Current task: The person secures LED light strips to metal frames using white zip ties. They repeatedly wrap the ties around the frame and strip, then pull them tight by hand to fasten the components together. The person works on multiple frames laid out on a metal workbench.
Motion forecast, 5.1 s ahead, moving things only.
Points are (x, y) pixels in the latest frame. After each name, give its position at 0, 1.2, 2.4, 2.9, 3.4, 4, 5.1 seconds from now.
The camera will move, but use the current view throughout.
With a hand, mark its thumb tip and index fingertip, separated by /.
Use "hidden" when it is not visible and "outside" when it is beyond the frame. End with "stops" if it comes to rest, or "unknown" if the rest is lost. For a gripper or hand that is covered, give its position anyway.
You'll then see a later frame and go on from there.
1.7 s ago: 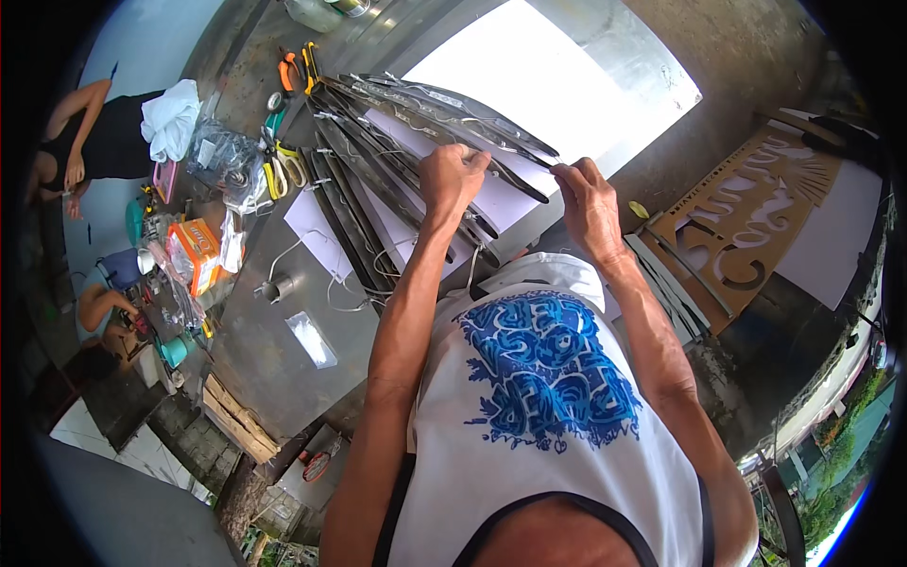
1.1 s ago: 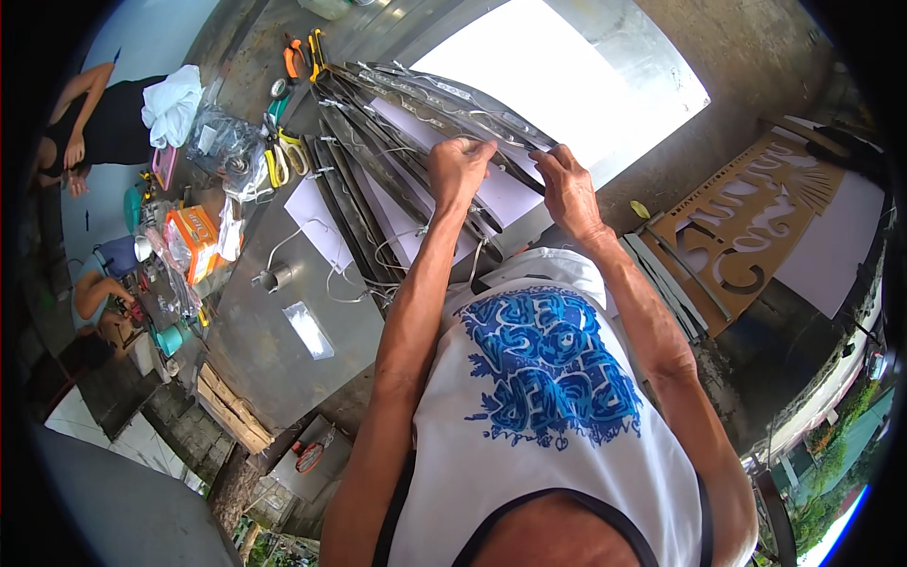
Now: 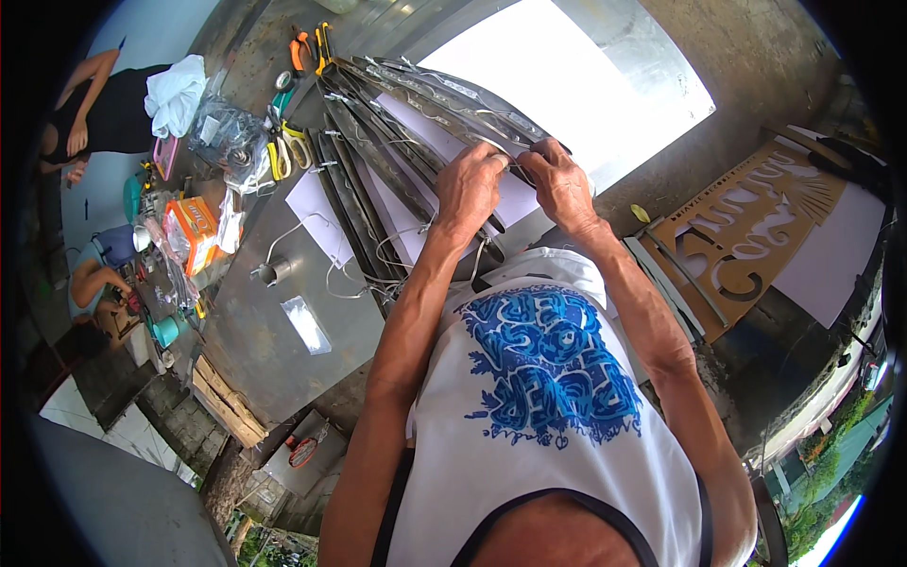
white zip tie: (507, 160) (513, 175) (525, 184) (524, 184) (521, 177) (529, 180) (518, 171)
left hand: (494, 170)/(505, 157) (513, 178)/(512, 174) (512, 173)/(503, 164) (512, 173)/(503, 165) (514, 177)/(506, 168) (523, 183)/(514, 169) (509, 175)/(507, 153)
right hand: (530, 167)/(523, 159) (528, 177)/(523, 173) (533, 183)/(527, 182) (532, 184)/(526, 183) (527, 184)/(524, 179) (535, 182)/(538, 166) (538, 163)/(532, 162)

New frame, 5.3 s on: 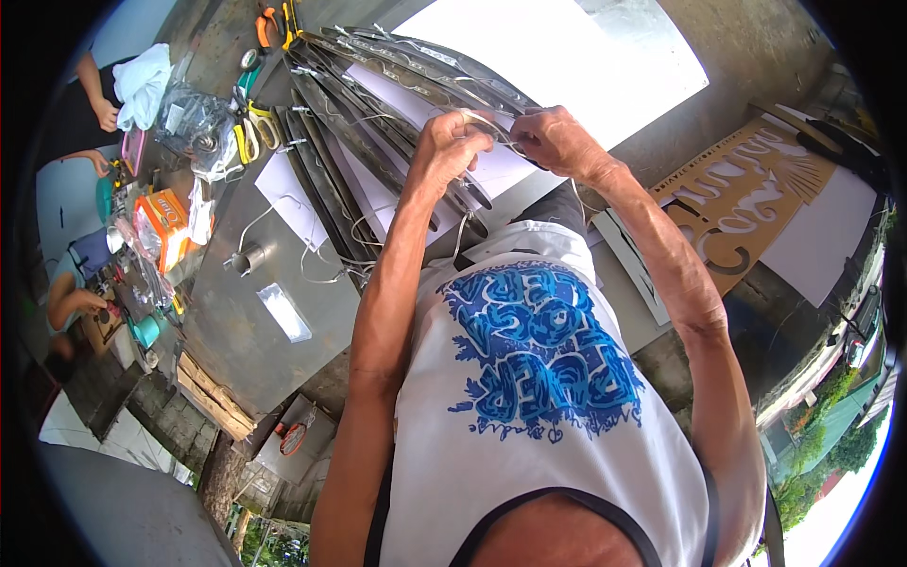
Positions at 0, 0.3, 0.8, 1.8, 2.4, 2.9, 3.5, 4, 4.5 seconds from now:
right hand: (524, 139)/(520, 138) (523, 138)/(519, 135) (518, 140)/(517, 138) (519, 140)/(500, 130) (521, 141)/(512, 132) stops

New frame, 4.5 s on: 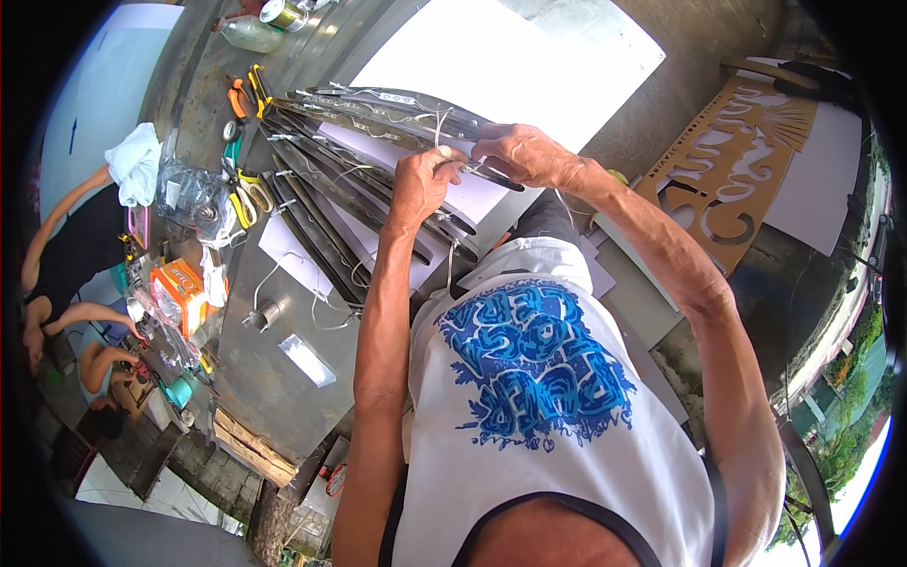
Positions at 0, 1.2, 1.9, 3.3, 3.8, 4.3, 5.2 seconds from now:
white zip tie: (469, 166) (481, 169) (487, 175) (484, 181) (483, 182) (474, 181) (473, 184)
left hand: (456, 164)/(463, 158) (470, 165)/(475, 162) (478, 174)/(484, 169) (469, 179)/(477, 176) (471, 180)/(478, 175) (465, 181)/(474, 173) (465, 185)/(470, 177)
right hand: (489, 160)/(479, 156) (495, 221)/(521, 210) (513, 223)/(531, 207) (524, 183)/(514, 171) (505, 187)/(501, 180) (503, 191)/(484, 183) (495, 190)/(491, 188)

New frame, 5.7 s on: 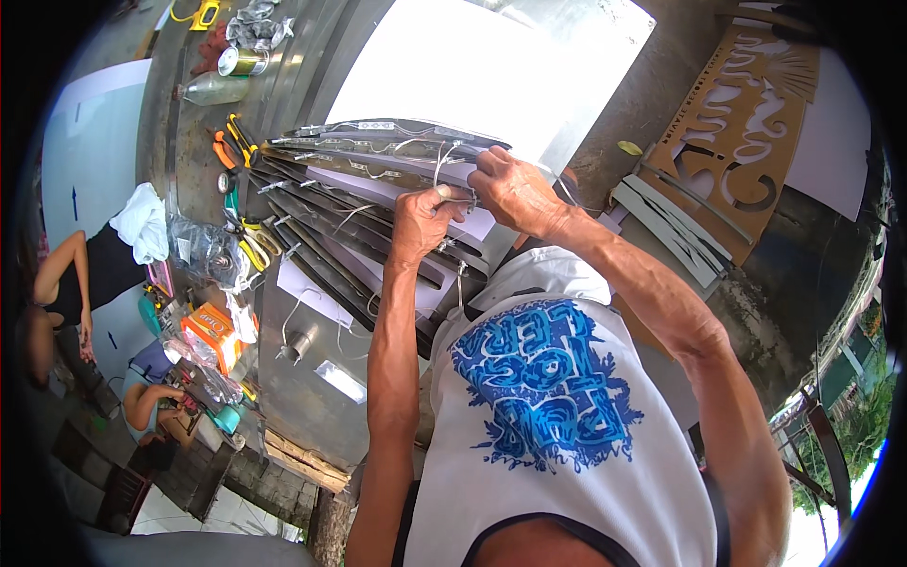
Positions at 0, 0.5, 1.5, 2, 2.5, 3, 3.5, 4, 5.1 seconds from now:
left hand: (458, 203)/(466, 196) (458, 204)/(464, 196) (455, 205)/(461, 199) (457, 207)/(463, 202) (461, 209)/(466, 204) (471, 221)/(467, 209) (476, 221)/(466, 206) (476, 210)/(471, 200) (491, 211)/(483, 200)
right hand: (487, 192)/(483, 187) (492, 200)/(471, 193) (489, 204)/(481, 197) (495, 213)/(473, 203) (486, 199)/(476, 191) (488, 197)/(488, 188) (483, 199)/(480, 190) (491, 202)/(487, 191) (494, 197)/(497, 187)

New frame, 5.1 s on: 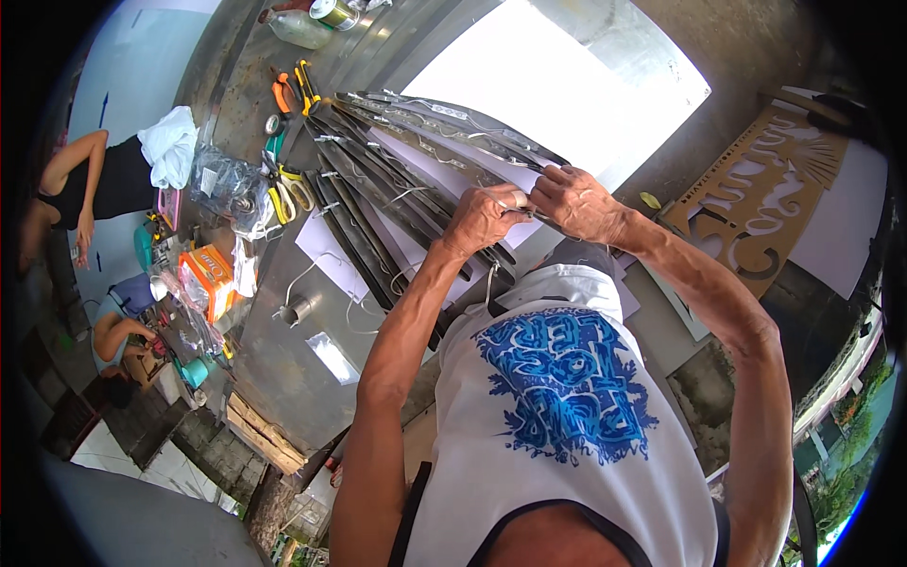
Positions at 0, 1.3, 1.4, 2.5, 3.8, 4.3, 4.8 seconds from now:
long dark metal frame with LED strip: (448, 157) (441, 140) (442, 139) (414, 164) (406, 182) (400, 185) (415, 176)
white zip tie: (529, 211) hidden hidden (456, 235) (427, 290) (419, 312) (419, 312)
left hand: (533, 221)/(527, 209) (465, 186)/(462, 174) (471, 184)/(466, 171) (486, 188)/(485, 183) (487, 215)/(478, 205) (447, 190)/(441, 184) (381, 260)/(382, 253)
right hand: (539, 209)/(544, 200) (544, 171)/(550, 160) (545, 170)/(551, 160) (548, 200)/(524, 195) (544, 214)/(514, 205) (533, 219)/(501, 209) (556, 204)/(526, 201)

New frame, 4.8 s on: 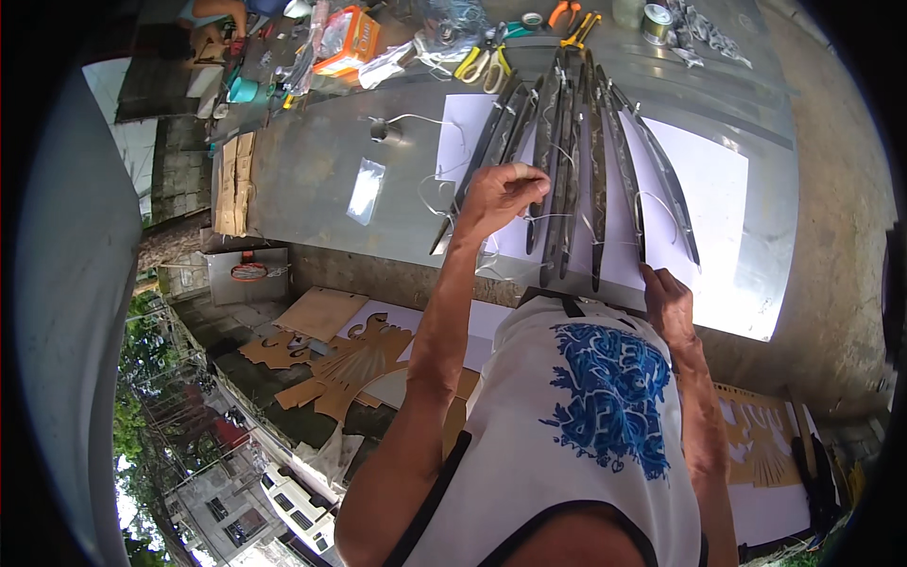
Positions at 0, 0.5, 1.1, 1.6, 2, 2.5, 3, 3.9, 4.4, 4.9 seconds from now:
long dark metal frame with LED strip: (628, 173) (669, 181) (671, 181) (671, 181) (671, 181) (671, 181) (671, 181) (648, 182) (645, 183) (642, 187)
white zip tie: hidden hidden (367, 174) (609, 224) (635, 250) (634, 297) (658, 243) (636, 229) (627, 230) (630, 241)
left hand: (541, 182)/(542, 179) (396, 179)/(392, 172) (354, 162)/(357, 160) (596, 214)/(603, 182) (638, 258)/(648, 231) (629, 289)/(648, 268) (636, 203)/(624, 186) (632, 219)/(635, 208) (612, 227)/(610, 222) (622, 244)/(618, 241)
right hand: (653, 286)/(644, 264) (683, 299)/(678, 282) (677, 289)/(673, 272) (631, 244)/(626, 215) (643, 278)/(643, 256) (642, 314)/(643, 301) (668, 273)/(670, 272) (650, 248)/(652, 241) (646, 247)/(647, 241) (641, 250)/(639, 252)

